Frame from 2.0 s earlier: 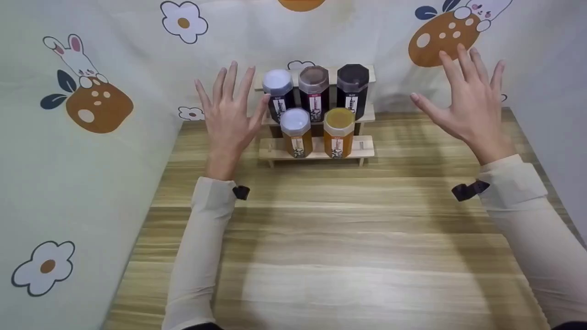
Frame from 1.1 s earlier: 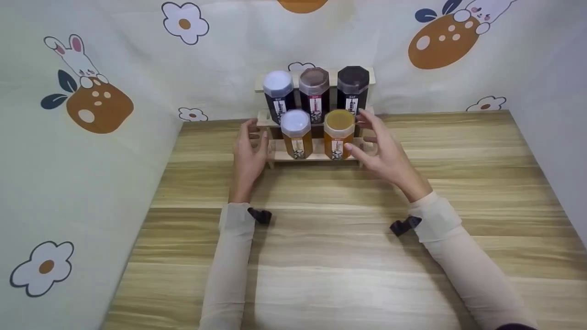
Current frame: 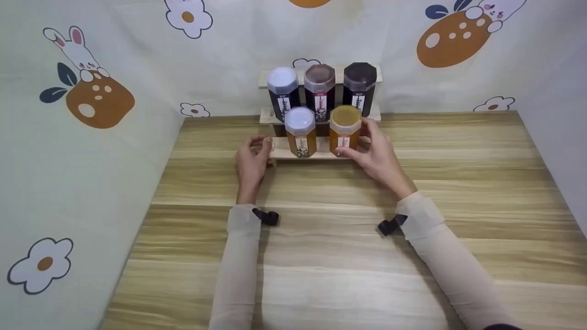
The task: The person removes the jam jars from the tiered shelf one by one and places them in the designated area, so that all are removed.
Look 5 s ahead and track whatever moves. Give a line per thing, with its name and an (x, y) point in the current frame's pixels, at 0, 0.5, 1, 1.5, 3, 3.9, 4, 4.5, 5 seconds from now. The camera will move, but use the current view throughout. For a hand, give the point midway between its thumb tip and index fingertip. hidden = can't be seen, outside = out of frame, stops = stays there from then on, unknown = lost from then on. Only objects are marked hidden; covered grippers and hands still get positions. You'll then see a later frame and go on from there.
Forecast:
amber jar with gold lid: (345, 131) (346, 131) (353, 132) (388, 128) (397, 115) (394, 107) stops
right hand: (342, 138) (342, 137) (351, 138) (384, 135) (391, 125) (386, 120) (387, 119) (394, 98) (355, 121)

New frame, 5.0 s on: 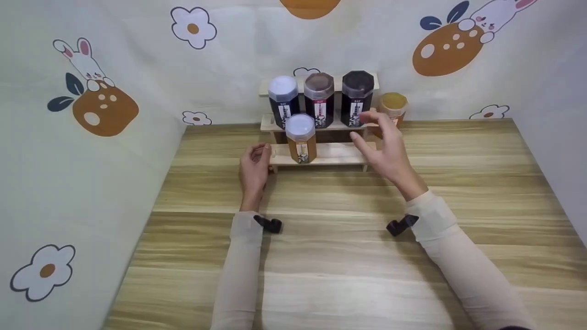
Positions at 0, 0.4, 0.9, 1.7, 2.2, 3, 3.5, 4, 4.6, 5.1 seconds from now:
amber jar with white lid: (302, 139) (302, 139) (302, 139) (306, 141) (324, 144) (375, 141) (410, 134) (417, 137) (420, 122) (419, 114)
right hand: (354, 128) (325, 139) (303, 144) (304, 144) (321, 145) (374, 144) (407, 136) (415, 140) (417, 126) (415, 119)

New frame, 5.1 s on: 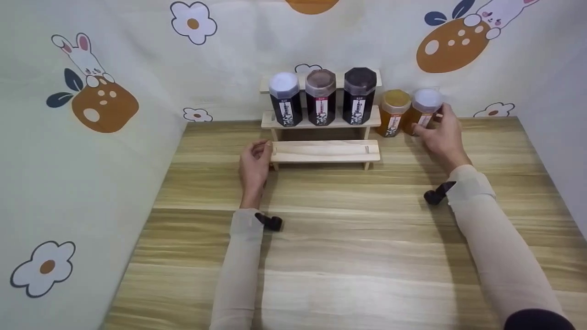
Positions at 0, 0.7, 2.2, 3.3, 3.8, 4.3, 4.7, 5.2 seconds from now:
dark jar with black lid: (359, 96) (359, 96) (359, 95) (389, 111) (412, 119) (399, 139) stops
right hand: (418, 117) (422, 110) (354, 102) (384, 119) (405, 126) (397, 143) (393, 142) (391, 142)

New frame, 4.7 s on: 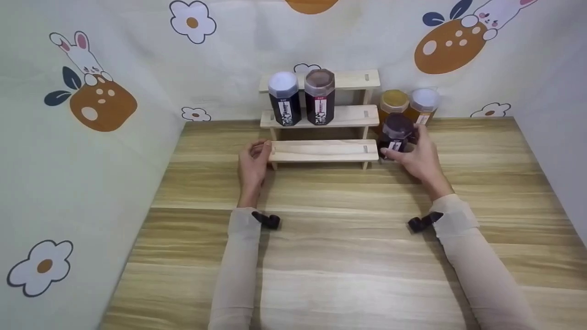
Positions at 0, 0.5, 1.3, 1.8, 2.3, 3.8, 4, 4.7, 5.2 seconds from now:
dark red jar with brown lid: (320, 97) (320, 97) (320, 97) (320, 97) (320, 97) (344, 104) (361, 104) (431, 101) (444, 117)
right hand: (391, 142) (389, 142) (392, 120) (358, 112) (328, 110) (341, 113) (359, 112) (425, 106) (439, 122)

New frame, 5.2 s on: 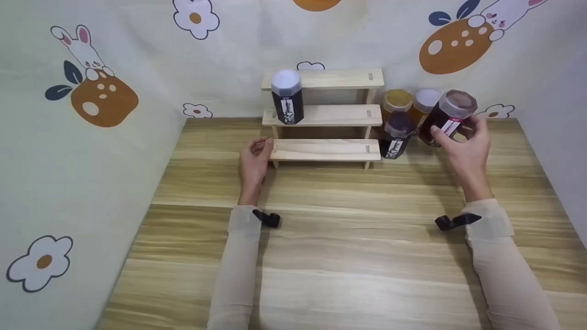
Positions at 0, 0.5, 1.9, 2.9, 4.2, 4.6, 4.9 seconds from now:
dark red jar with brown lid: (448, 118) (428, 135) stops
right hand: (443, 123) (428, 139) (425, 111) (307, 110) (288, 99) (285, 103) (291, 109)

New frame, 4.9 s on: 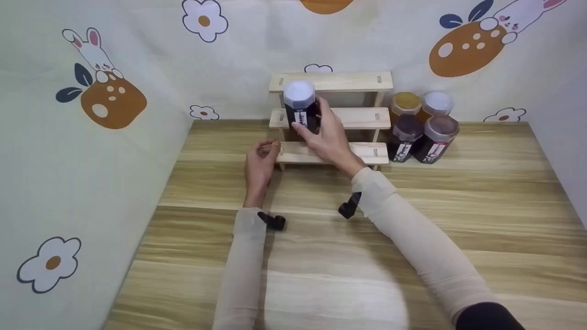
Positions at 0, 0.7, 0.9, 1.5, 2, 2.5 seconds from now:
dark jar with white lid: (301, 106) (363, 112) (388, 109) (468, 115) (498, 120) (473, 142)
right hand: (298, 112) (359, 118) (384, 116) (463, 120) (490, 125) (469, 144)

